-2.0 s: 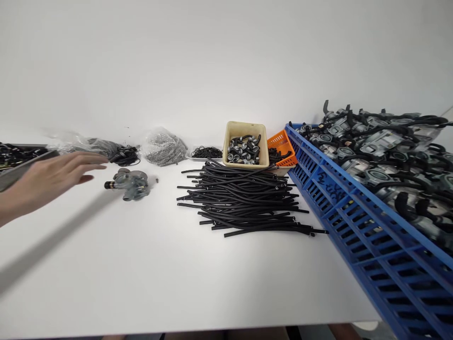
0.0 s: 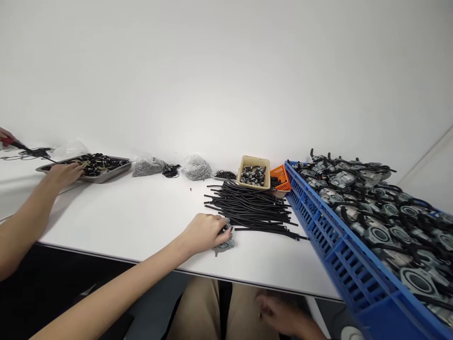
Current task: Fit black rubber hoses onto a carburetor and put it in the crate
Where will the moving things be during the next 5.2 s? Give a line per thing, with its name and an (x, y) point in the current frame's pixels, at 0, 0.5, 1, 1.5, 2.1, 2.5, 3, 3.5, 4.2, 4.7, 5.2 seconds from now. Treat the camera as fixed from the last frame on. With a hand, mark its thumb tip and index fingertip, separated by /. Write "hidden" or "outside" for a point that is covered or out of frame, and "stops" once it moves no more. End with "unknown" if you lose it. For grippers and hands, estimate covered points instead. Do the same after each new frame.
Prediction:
grey metal carburetor: (224, 238) (233, 233) (237, 234) (227, 231) stops
metal cap with curved black rubber elbow: hidden hidden (266, 179) (235, 195) stops
left hand: (228, 227)/(219, 232) (236, 248)/(236, 215) (240, 230)/(240, 218) (231, 220)/(230, 210) (231, 220)/(231, 209) (231, 220)/(231, 210) (230, 221)/(231, 210) (230, 219)/(231, 211) stops

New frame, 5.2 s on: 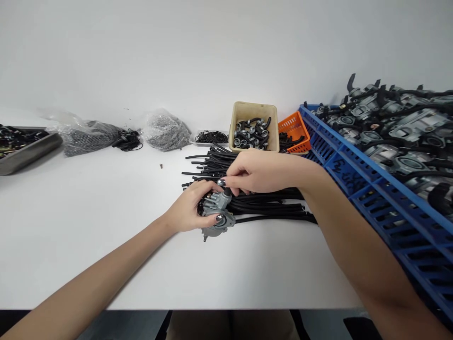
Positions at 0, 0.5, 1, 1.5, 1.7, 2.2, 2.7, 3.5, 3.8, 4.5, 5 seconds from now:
right hand: (226, 186)/(243, 195) (233, 183)/(253, 188) (228, 175)/(239, 185) (241, 179)/(237, 177) (236, 191)/(222, 183) (224, 199)/(229, 196) (223, 199)/(223, 195) (225, 199)/(230, 198) (230, 197)/(221, 197) (230, 196)/(220, 203) (230, 195)/(223, 201)

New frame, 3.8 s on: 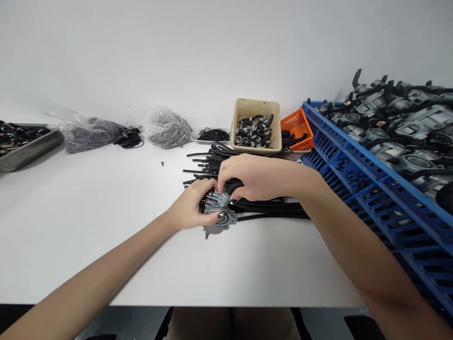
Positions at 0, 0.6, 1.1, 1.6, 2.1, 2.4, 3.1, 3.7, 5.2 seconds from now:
left hand: (226, 212)/(221, 195) (225, 211)/(217, 199) (224, 210)/(219, 197) (224, 211)/(221, 193) (225, 211)/(220, 196) (225, 212)/(221, 195) (226, 211)/(222, 195) (206, 207)/(236, 203) unknown
right hand: (232, 195)/(222, 195) (231, 194)/(221, 201) (232, 193)/(224, 199) (235, 191)/(223, 193) (231, 183)/(230, 188) (237, 182)/(230, 191) (230, 201)/(219, 199) (226, 194)/(214, 191) (201, 146)/(208, 159)

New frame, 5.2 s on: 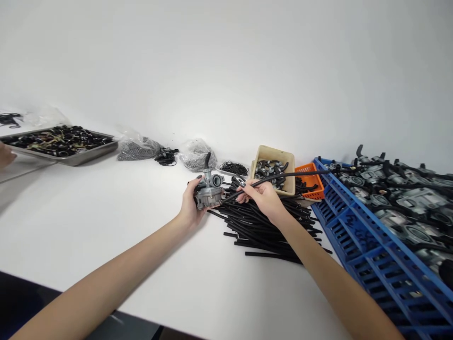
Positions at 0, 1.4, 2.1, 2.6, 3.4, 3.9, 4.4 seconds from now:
grey metal carburetor: hidden (206, 194) (214, 197) (218, 205) (212, 190) (215, 193) (216, 195)
metal cap with curved black rubber elbow: hidden (202, 165) (215, 166) (224, 172) (216, 164) (217, 167) (219, 169)
long black rubber hose: (276, 177) (260, 201) (228, 177) (212, 183) (215, 190) (218, 191) (218, 193)
right hand: (239, 182)/(237, 191) (219, 203)/(224, 204) (221, 204)/(223, 179) (222, 219)/(214, 186) (224, 206)/(224, 205) (232, 201)/(229, 200) (230, 205)/(231, 204)

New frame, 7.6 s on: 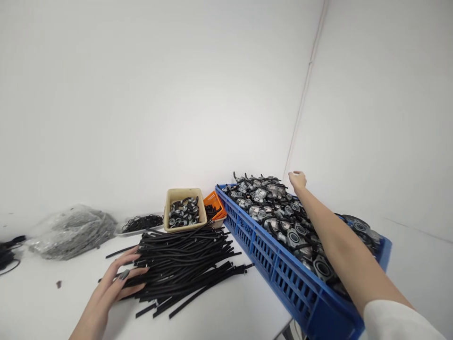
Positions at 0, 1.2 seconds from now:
left hand: (130, 263)/(137, 257) (147, 276)/(144, 282)
right hand: (291, 173)/(292, 172) (170, 220)/(167, 218)

